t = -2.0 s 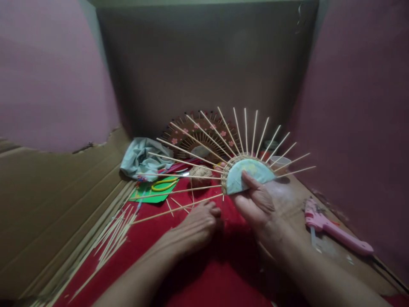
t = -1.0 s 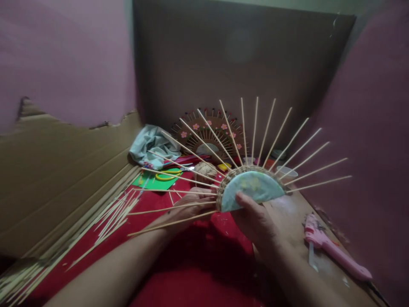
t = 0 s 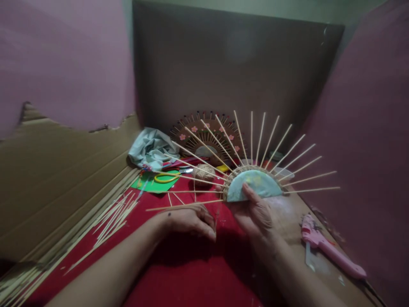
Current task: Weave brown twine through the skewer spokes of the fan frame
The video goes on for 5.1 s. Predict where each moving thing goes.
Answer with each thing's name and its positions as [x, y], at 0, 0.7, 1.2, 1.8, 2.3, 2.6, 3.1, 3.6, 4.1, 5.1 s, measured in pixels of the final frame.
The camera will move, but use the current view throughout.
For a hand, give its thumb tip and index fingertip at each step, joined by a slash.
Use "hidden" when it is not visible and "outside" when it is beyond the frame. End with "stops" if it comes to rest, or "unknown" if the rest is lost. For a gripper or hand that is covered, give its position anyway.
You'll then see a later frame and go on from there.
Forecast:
semicircular fan frame with skewer spokes: [252, 182] [254, 176] [257, 176] [259, 169] [258, 174] [256, 179] [246, 182] [236, 180] [236, 181] [253, 187]
brown twine strand: [215, 230] [192, 192] [168, 184] [228, 223] [221, 191] [223, 194] [215, 196] [213, 200] [213, 200] [217, 204]
left hand: [215, 238]/[214, 241] [189, 191]/[189, 194] [166, 184]/[164, 187] [219, 235]/[219, 245] [217, 192]/[220, 188] [225, 189]/[225, 200] [217, 190]/[211, 202] [210, 186]/[204, 197] [211, 188]/[205, 194] [219, 203]/[219, 207]
right hand: [242, 184]/[240, 177] [246, 175]/[246, 168] [246, 176]/[243, 169] [251, 167]/[249, 162] [248, 174]/[251, 170] [245, 179]/[243, 177] [241, 184]/[239, 182] [243, 184]/[240, 180] [241, 185]/[237, 182] [236, 191]/[235, 188]

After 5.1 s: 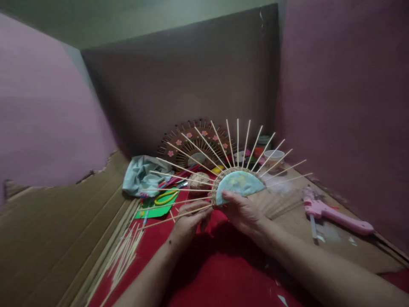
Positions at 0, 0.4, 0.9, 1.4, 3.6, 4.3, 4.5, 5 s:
semicircular fan frame with skewer spokes: [238, 182] [238, 183] [235, 183] [234, 184] [229, 187] [241, 178] [242, 178] [232, 185]
brown twine strand: [211, 210] [216, 216] [200, 204] [191, 203] [207, 209] [174, 201] [174, 198] [184, 202]
left hand: [213, 208]/[215, 212] [217, 212]/[220, 212] [199, 203]/[200, 207] [192, 204]/[191, 205] [207, 214]/[210, 212] [172, 205]/[171, 207] [170, 200]/[169, 202] unknown
right hand: [223, 192]/[222, 190] [222, 193]/[222, 191] [221, 196]/[218, 194] [220, 197]/[221, 193] [222, 202]/[216, 198] [228, 191]/[227, 186] [228, 192]/[228, 185] [228, 199]/[223, 195]

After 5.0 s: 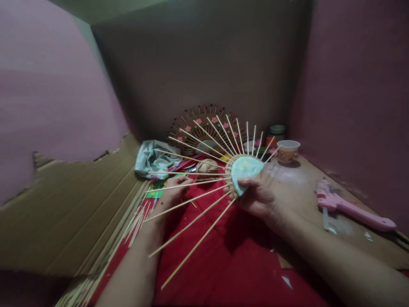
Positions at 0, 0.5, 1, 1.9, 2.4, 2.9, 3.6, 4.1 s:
semicircular fan frame with skewer spokes: [243, 171] [243, 172] [244, 169] [228, 189] [233, 184] [234, 183] [234, 182] [238, 181]
brown twine strand: [193, 184] [206, 188] [172, 175] hidden hidden hidden [209, 182] [184, 180]
right hand: [238, 184]/[233, 180] [235, 187]/[231, 180] [235, 185]/[232, 178] [230, 209]/[218, 204] [228, 203]/[215, 195] [229, 201]/[221, 190] [229, 196]/[218, 184] [232, 191]/[226, 180]

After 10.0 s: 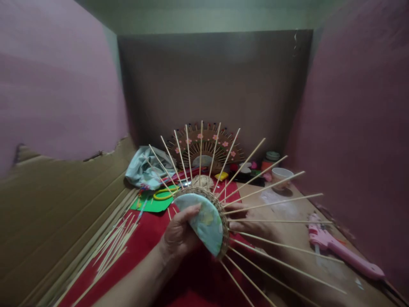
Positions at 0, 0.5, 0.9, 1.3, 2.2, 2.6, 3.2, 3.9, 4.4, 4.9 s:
semicircular fan frame with skewer spokes: [203, 217] [200, 221] [197, 216] [194, 215] [192, 210] [188, 210] [192, 213] [199, 216] [199, 217] [195, 208]
brown twine strand: hidden [241, 200] [249, 194] [258, 187] [271, 182] [232, 209] [229, 213] [223, 218] [234, 206] [244, 195]
left hand: [201, 208]/[207, 204] [198, 204]/[201, 204] [194, 202]/[197, 200] [194, 201]/[197, 198] [191, 198]/[193, 194] [184, 197]/[186, 192] [189, 199]/[192, 196] [192, 200]/[196, 199] [191, 198]/[197, 199] [190, 194]/[194, 193]

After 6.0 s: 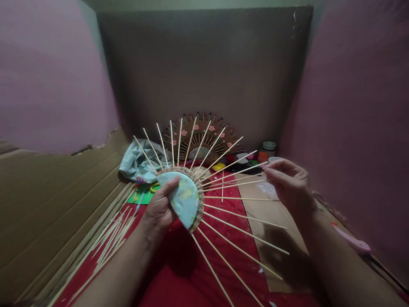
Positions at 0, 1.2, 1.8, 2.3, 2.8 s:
semicircular fan frame with skewer spokes: [184, 195] [187, 199] [190, 200] [196, 203] [187, 202]
brown twine strand: [262, 170] hidden [214, 202] [216, 204] [218, 206]
left hand: [181, 182]/[182, 178] [179, 183]/[183, 182] [182, 184]/[187, 183] [184, 183]/[194, 184] [175, 181]/[187, 184]

